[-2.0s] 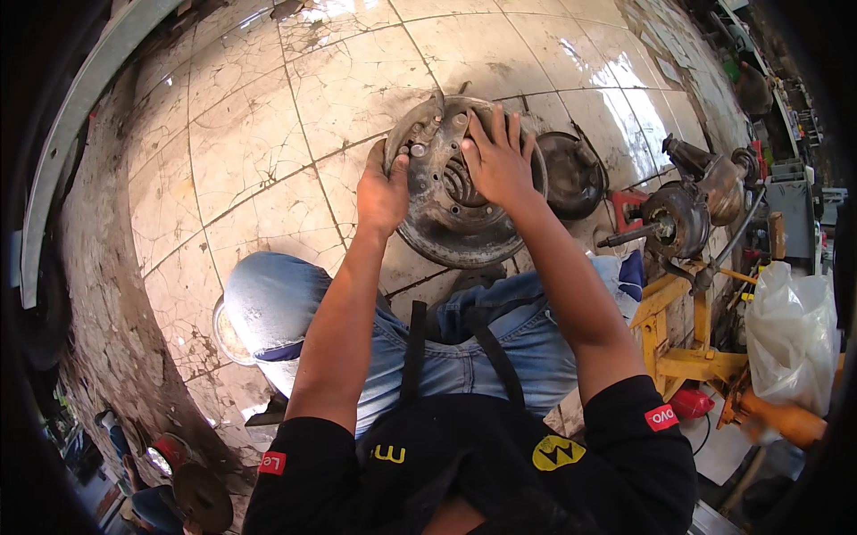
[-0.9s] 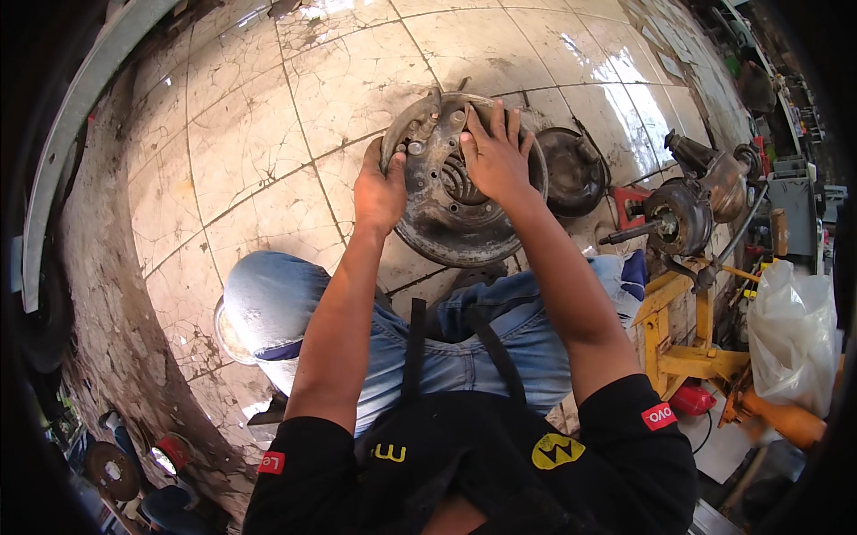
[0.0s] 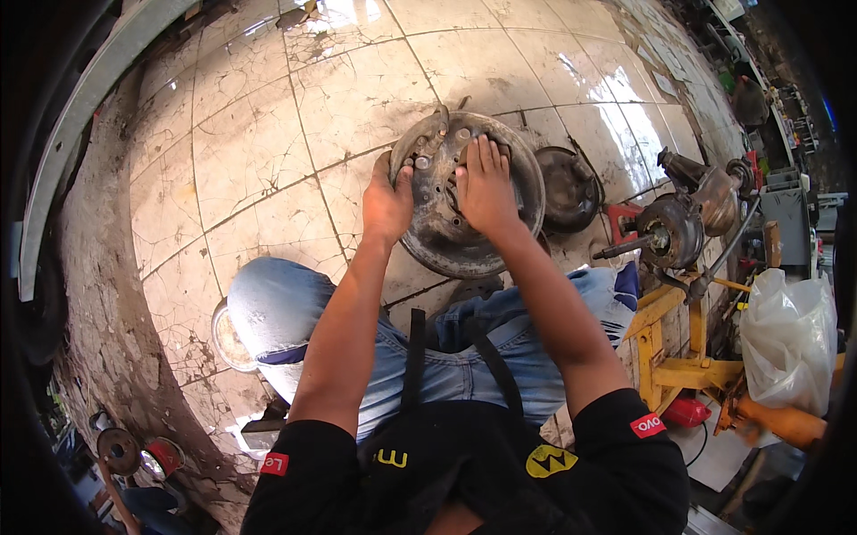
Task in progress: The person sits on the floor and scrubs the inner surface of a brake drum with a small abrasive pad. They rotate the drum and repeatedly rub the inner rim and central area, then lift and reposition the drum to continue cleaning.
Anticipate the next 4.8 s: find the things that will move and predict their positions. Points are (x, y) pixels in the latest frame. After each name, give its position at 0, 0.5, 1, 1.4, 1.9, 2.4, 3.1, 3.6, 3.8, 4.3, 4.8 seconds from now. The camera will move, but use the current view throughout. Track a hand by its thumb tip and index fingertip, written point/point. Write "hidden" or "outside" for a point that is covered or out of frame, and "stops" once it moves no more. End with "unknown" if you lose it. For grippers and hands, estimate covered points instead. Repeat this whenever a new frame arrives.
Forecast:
small brown abrasive pad: (477, 152) (478, 153) (473, 155) (473, 151) (481, 147) (475, 155) (481, 152) (491, 156) (490, 166) (476, 156) (482, 155)
right hand: (459, 168)/(475, 140) (467, 167)/(482, 141) (463, 166)/(480, 140) (462, 155)/(481, 133) (470, 160)/(485, 136) (471, 163)/(486, 138) (468, 164)/(489, 142) (480, 168)/(498, 145) (483, 177)/(501, 153) (466, 169)/(491, 144) (472, 166)/(499, 145)

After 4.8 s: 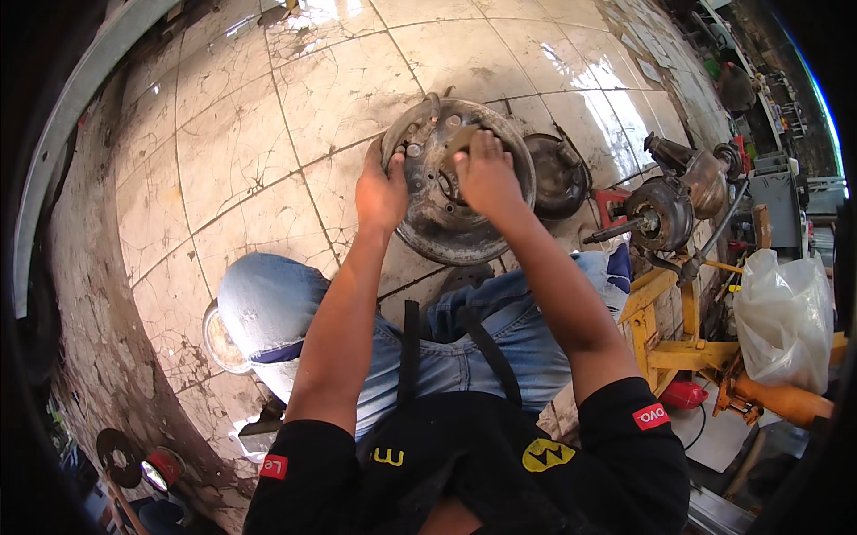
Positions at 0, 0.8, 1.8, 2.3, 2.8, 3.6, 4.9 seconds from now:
small brown abrasive pad: (467, 143) (489, 188) (474, 151) (462, 151) (459, 154) (451, 154) (465, 149)
right hand: (458, 155)/(484, 133) (471, 205)/(506, 179) (449, 173)/(475, 142) (439, 182)/(455, 145) (456, 179)/(460, 148) (440, 185)/(440, 156) (445, 181)/(449, 151)

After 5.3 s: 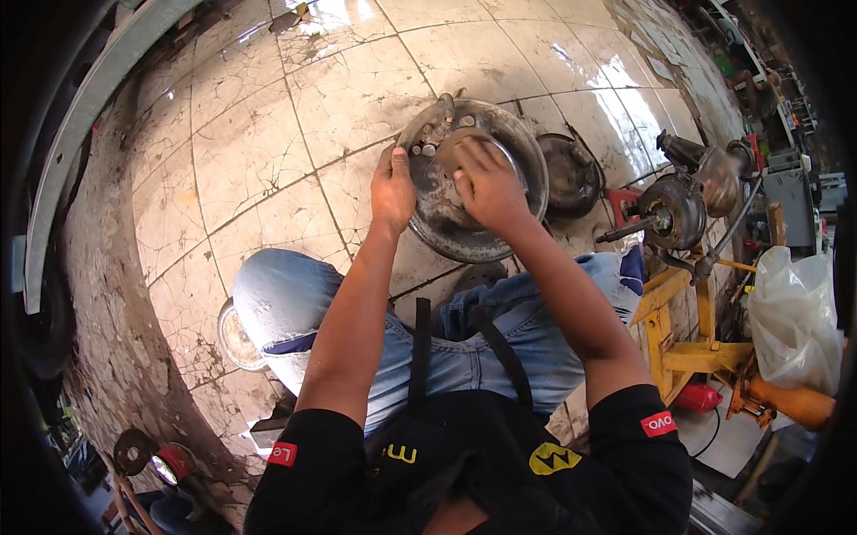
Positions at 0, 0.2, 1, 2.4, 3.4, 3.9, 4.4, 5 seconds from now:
small brown abrasive pad: (463, 148) (464, 152) (451, 165) (470, 151) (471, 151) (440, 167) (461, 158) (474, 151)
right hand: (459, 175)/(460, 151) (455, 177)/(457, 158) (450, 183)/(452, 150) (451, 176)/(462, 142) (457, 166)/(470, 136) (438, 179)/(447, 148) (450, 168)/(474, 138) (455, 163)/(478, 133)

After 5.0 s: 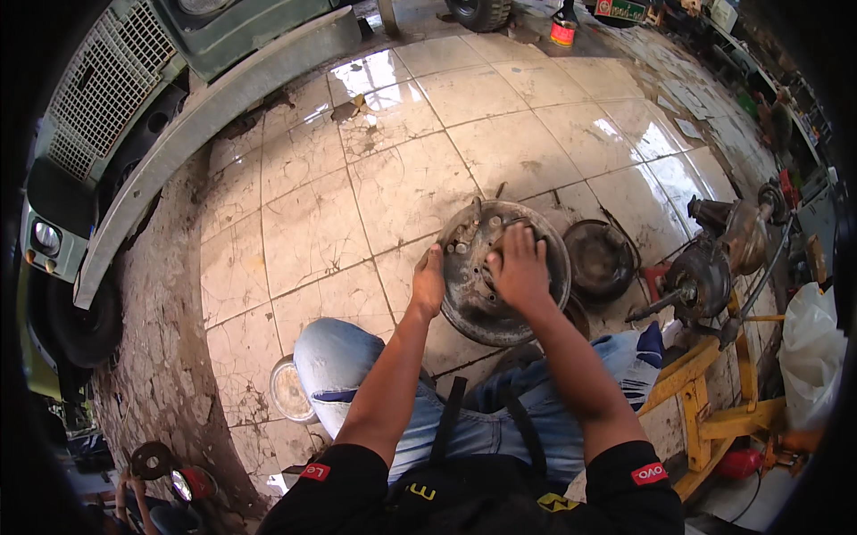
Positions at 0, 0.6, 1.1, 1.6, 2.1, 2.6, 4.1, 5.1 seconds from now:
small brown abrasive pad: (506, 245) (511, 240) (510, 241) (509, 240) (494, 257) (492, 249) (528, 266) (513, 241)
right hand: (489, 256)/(510, 228) (498, 254)/(516, 229) (505, 249)/(520, 225) (500, 249)/(515, 223) (484, 277)/(492, 248) (473, 278)/(488, 243) (501, 301)/(527, 266) (493, 258)/(512, 232)

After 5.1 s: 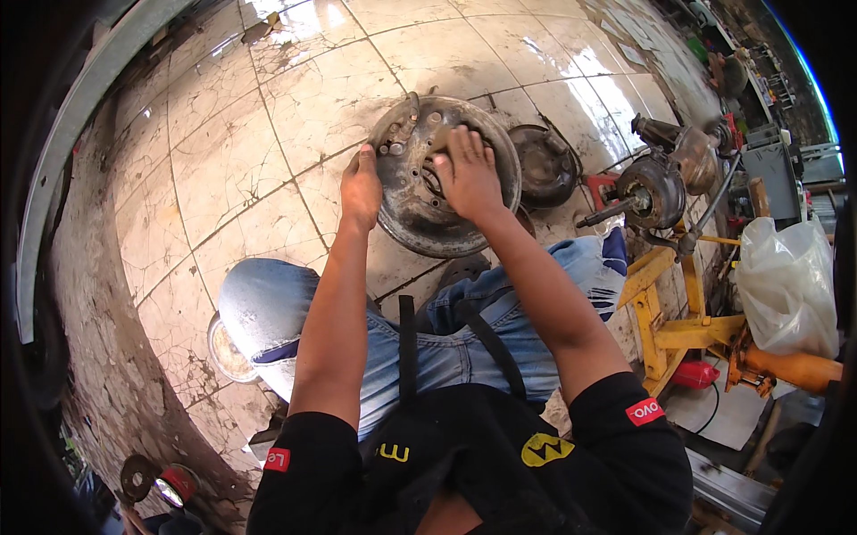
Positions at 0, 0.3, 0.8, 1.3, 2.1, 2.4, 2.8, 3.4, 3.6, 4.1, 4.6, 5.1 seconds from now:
round metal brake drum plate: (445, 175) (444, 175) (440, 177) (424, 176) (425, 168) (422, 154) (426, 153) (428, 177) (425, 174) (428, 172) stops
small brown abrasive pad: (453, 142) (448, 140) (413, 169) (521, 160) hidden hidden hidden hidden hidden hidden hidden hidden
left hand: (362, 145)/(369, 151) (363, 144)/(371, 152) (359, 143)/(367, 148) (348, 155)/(349, 156) (330, 146)/(350, 147) (320, 133)/(341, 124) (350, 145)/(346, 128) (365, 167)/(365, 152) (357, 166)/(356, 156) (346, 162)/(357, 158) (346, 159)/(353, 160) (355, 153)/(357, 159)
right hand: (432, 161)/(450, 133) (426, 169)/(445, 136) (416, 200)/(418, 162) (526, 145)/(522, 140) (503, 145)/(497, 141) (506, 138)/(501, 131) (507, 136)/(503, 126) (503, 160)/(500, 151) (500, 158)/(497, 148) (503, 157)/(501, 146) (513, 154)/(505, 145) (488, 124)/(487, 103)

